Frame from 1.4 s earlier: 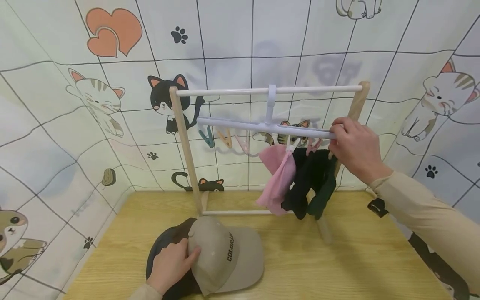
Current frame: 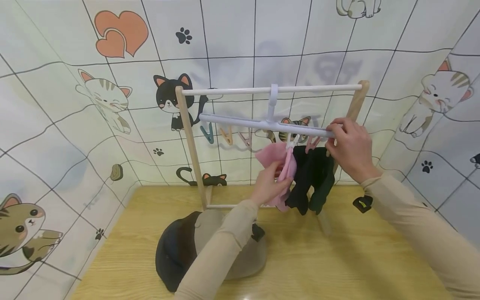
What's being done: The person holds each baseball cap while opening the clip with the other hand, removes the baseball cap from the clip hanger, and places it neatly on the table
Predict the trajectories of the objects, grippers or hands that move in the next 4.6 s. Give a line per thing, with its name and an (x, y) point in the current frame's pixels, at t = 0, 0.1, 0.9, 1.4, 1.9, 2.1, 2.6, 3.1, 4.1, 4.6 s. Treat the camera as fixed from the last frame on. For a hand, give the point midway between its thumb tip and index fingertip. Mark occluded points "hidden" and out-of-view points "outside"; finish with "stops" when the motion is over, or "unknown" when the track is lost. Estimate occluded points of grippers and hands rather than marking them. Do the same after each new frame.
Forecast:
pink baseball cap: (278, 168) (278, 168) (282, 178) (278, 172) (272, 161) (271, 160) (271, 160) (270, 163) (266, 197) (260, 201)
left hand: (292, 172) (293, 171) (282, 178) (284, 174) (280, 174) (279, 174) (280, 173) (281, 176) (261, 186) (253, 192)
right hand: (333, 134) (333, 135) (330, 147) (305, 148) (295, 144) (294, 143) (289, 141) (288, 140) (287, 135) (288, 136)

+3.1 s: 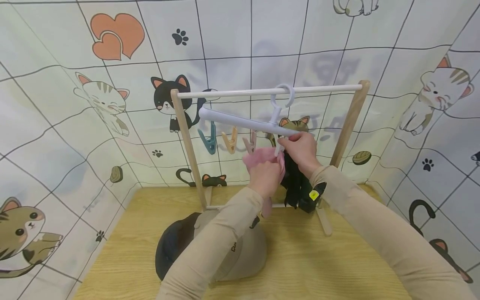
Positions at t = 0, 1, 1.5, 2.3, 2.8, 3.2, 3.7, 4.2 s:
pink baseball cap: (264, 164) (256, 203) (252, 209) (245, 230) (241, 239) stops
left hand: (280, 176) (259, 187) (252, 193) (240, 220) (227, 228) (227, 239) stops
right hand: (286, 140) (285, 135) (286, 136) (298, 154) (315, 140) (311, 138) (318, 141) (325, 141)

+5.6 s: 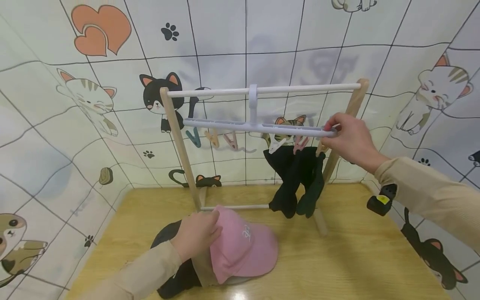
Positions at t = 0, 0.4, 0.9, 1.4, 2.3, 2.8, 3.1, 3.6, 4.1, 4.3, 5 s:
lavender clip hanger: (255, 127) (252, 128) (248, 129) (247, 128) (241, 127) (239, 124) (237, 123) (236, 121) (238, 119) (239, 119) (243, 118)
pink baseball cap: (241, 247) (243, 256) (238, 257) stops
black baseball cap: (287, 179) (287, 179) (283, 177) (281, 179) (276, 204) (257, 195) (261, 201) (265, 201) (267, 200) (275, 231) (261, 240)
left hand: (219, 227) (253, 219) (282, 193) (287, 182) (280, 181) (267, 174) (270, 172) (279, 173) (289, 188) (289, 200) (260, 208)
right hand: (330, 134) (325, 136) (321, 138) (318, 141) (295, 158) (287, 152) (278, 151) (275, 151) (278, 150) (279, 149) (296, 145)

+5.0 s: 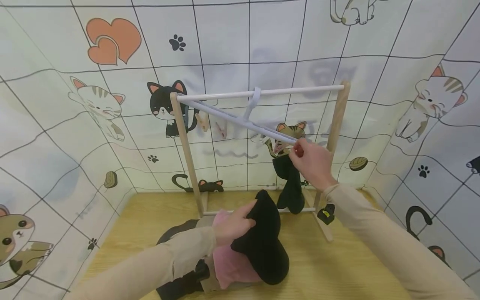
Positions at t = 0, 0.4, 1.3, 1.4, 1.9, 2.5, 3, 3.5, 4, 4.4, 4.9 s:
lavender clip hanger: (245, 123) (243, 124) (244, 127) (245, 127) (242, 130) (240, 133) (239, 134) (240, 135) (241, 135) (243, 132) (247, 133)
black baseball cap: (263, 238) (259, 235) (262, 248) (266, 258) stops
dark green NY baseball cap: (290, 183) (290, 183) (290, 183) (290, 183) (290, 183) (295, 222) (290, 226) (293, 223) (279, 235) (278, 235) (279, 240)
left hand: (262, 211) (252, 216) (238, 233) (237, 226) (269, 209) (289, 202) (287, 206) (286, 205) (284, 213) (277, 215) (267, 231)
right hand: (297, 150) (296, 145) (299, 148) (301, 148) (299, 154) (294, 169) (295, 181) (297, 179) (296, 177) (304, 174) (310, 184)

